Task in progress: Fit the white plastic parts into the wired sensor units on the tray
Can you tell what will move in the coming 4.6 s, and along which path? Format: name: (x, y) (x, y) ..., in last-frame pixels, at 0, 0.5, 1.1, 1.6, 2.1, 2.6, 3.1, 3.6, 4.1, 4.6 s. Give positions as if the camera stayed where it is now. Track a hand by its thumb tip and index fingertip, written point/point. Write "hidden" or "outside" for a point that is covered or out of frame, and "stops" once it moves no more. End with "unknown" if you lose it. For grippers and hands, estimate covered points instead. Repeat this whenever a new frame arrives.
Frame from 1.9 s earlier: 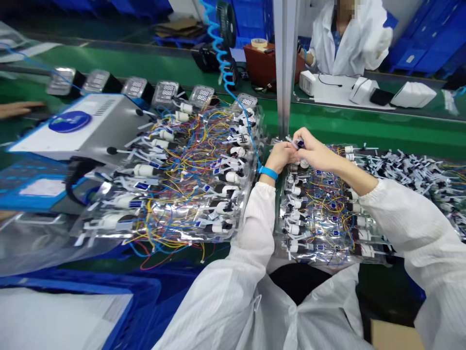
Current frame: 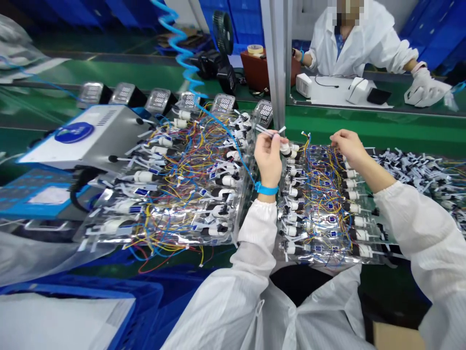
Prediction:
white and black wired sensor unit: (284, 148) (276, 139) (253, 132) (251, 157) (272, 195) (270, 199) (271, 193) (264, 177) (267, 172) (266, 206)
left hand: (275, 134)/(276, 134) (250, 108)/(261, 108) (226, 122)/(234, 113) (228, 149)/(244, 149) (277, 187)/(274, 196) (275, 192)/(272, 201) (274, 194)/(277, 188) (274, 178)/(263, 167) (269, 169)/(271, 173) (243, 205)/(247, 205)
right hand: (330, 135)/(334, 140) (293, 145)/(295, 142) (278, 76)/(287, 86) (269, 138)/(275, 134) (289, 147)/(289, 148) (271, 113)/(268, 114) (280, 134)/(277, 134) (259, 158)/(258, 159) (264, 151)/(267, 150) (271, 118)/(273, 119)

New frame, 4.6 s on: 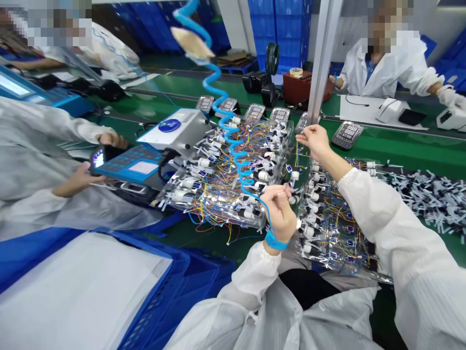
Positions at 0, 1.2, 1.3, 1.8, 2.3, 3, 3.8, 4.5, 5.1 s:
white and black wired sensor unit: (291, 202) (329, 227) (340, 239) (348, 246) (355, 252) (333, 278) (319, 257) (315, 266) (321, 269)
left hand: (279, 194)/(281, 196) (289, 209)/(280, 189) (311, 239)/(308, 218) (332, 307)/(334, 258) (345, 258)/(345, 242) (335, 259)/(341, 257) (314, 257)/(327, 253) (319, 270)/(307, 276) (325, 274)/(321, 274)
right hand: (304, 130)/(306, 130) (324, 216)/(326, 219) (342, 217)/(347, 219) (361, 232)/(361, 233) (349, 241)/(350, 243) (339, 267)/(337, 261) (341, 267)/(344, 264) (322, 268)/(320, 268) (329, 270)/(327, 270)

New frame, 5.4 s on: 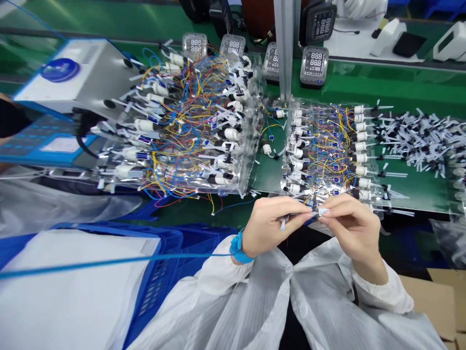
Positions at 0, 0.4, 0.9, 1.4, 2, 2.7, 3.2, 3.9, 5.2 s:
white and black wired sensor unit: (307, 216) (308, 216) (313, 217) (318, 220) (327, 149) (304, 109) (301, 117) (297, 122) (297, 122)
left hand: (312, 218)/(313, 215) (313, 218)/(316, 218) (319, 220)/(321, 221) (325, 222)/(326, 223) (333, 62)/(338, 87) (293, 94)/(293, 101) (304, 114)/(308, 115) (280, 155)/(284, 154) outside
right hand: (319, 218)/(322, 218) (320, 220)/(321, 222) (325, 223)/(325, 226) (330, 224)/(331, 225) (338, 143)/(337, 133) (330, 87)/(329, 90) (322, 126)/(324, 121) (303, 113)/(302, 115) (291, 114)/(280, 105)

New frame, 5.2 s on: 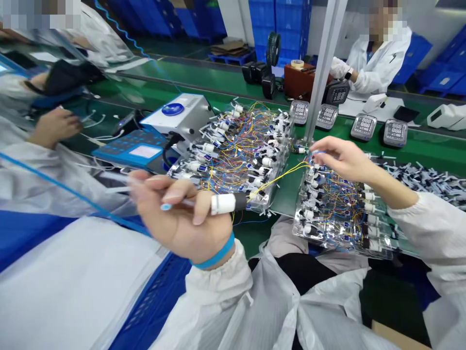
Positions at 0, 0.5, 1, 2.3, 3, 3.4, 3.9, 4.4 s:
white and black wired sensor unit: (228, 203) (263, 200) (306, 219) (318, 223) (324, 226) (330, 228) (402, 177) (331, 144)
left hand: (128, 187)/(123, 187) (220, 162)/(229, 159) (305, 214)/(313, 211) (323, 224)/(326, 223) (327, 228)/(331, 228) (331, 227)/(333, 227) (327, 163)/(326, 150) (299, 168)/(302, 168)
right hand: (318, 157)/(311, 151) (419, 207)/(415, 206) (410, 256)/(415, 244) (326, 226)/(322, 223) (332, 231)/(333, 230) (332, 236)/(333, 227) (388, 132)/(392, 143) (337, 119)/(347, 121)

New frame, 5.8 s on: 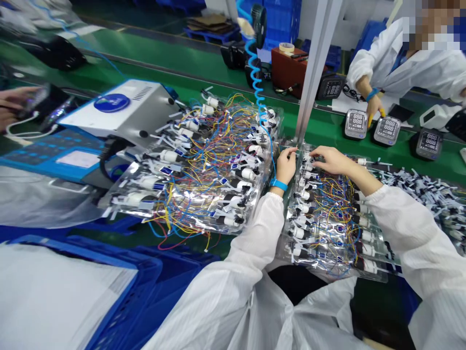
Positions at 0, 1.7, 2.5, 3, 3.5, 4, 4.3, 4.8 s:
white and black wired sensor unit: (293, 153) (293, 175) (221, 251) (40, 318) (285, 266) (314, 268) (311, 272) (308, 275)
left hand: (292, 153)/(297, 150) (287, 176)/(291, 177) (156, 246)/(214, 241) outside (293, 258)/(311, 248) (316, 264)/(319, 267) (318, 268)/(315, 266) (318, 265)/(313, 264)
right hand: (313, 164)/(307, 158) (303, 166)/(302, 166) unknown

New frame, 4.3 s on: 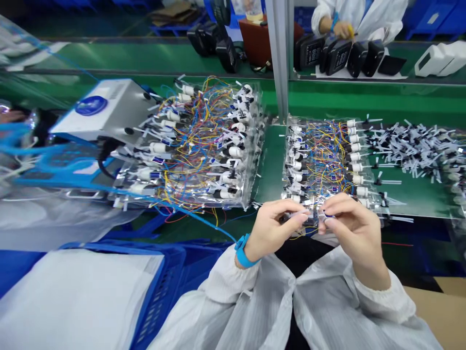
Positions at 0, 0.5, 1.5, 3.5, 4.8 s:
white and black wired sensor unit: (303, 220) (301, 222) (303, 220) (315, 175) (281, 113)
left hand: (308, 214)/(308, 216) (307, 211)/(305, 214) (307, 210)/(308, 213) (292, 191)/(282, 187) (272, 158)/(279, 166)
right hand: (325, 222)/(326, 215) (316, 219)/(317, 214) (315, 216)/(315, 213) (368, 83)/(363, 114) (298, 88)/(302, 90)

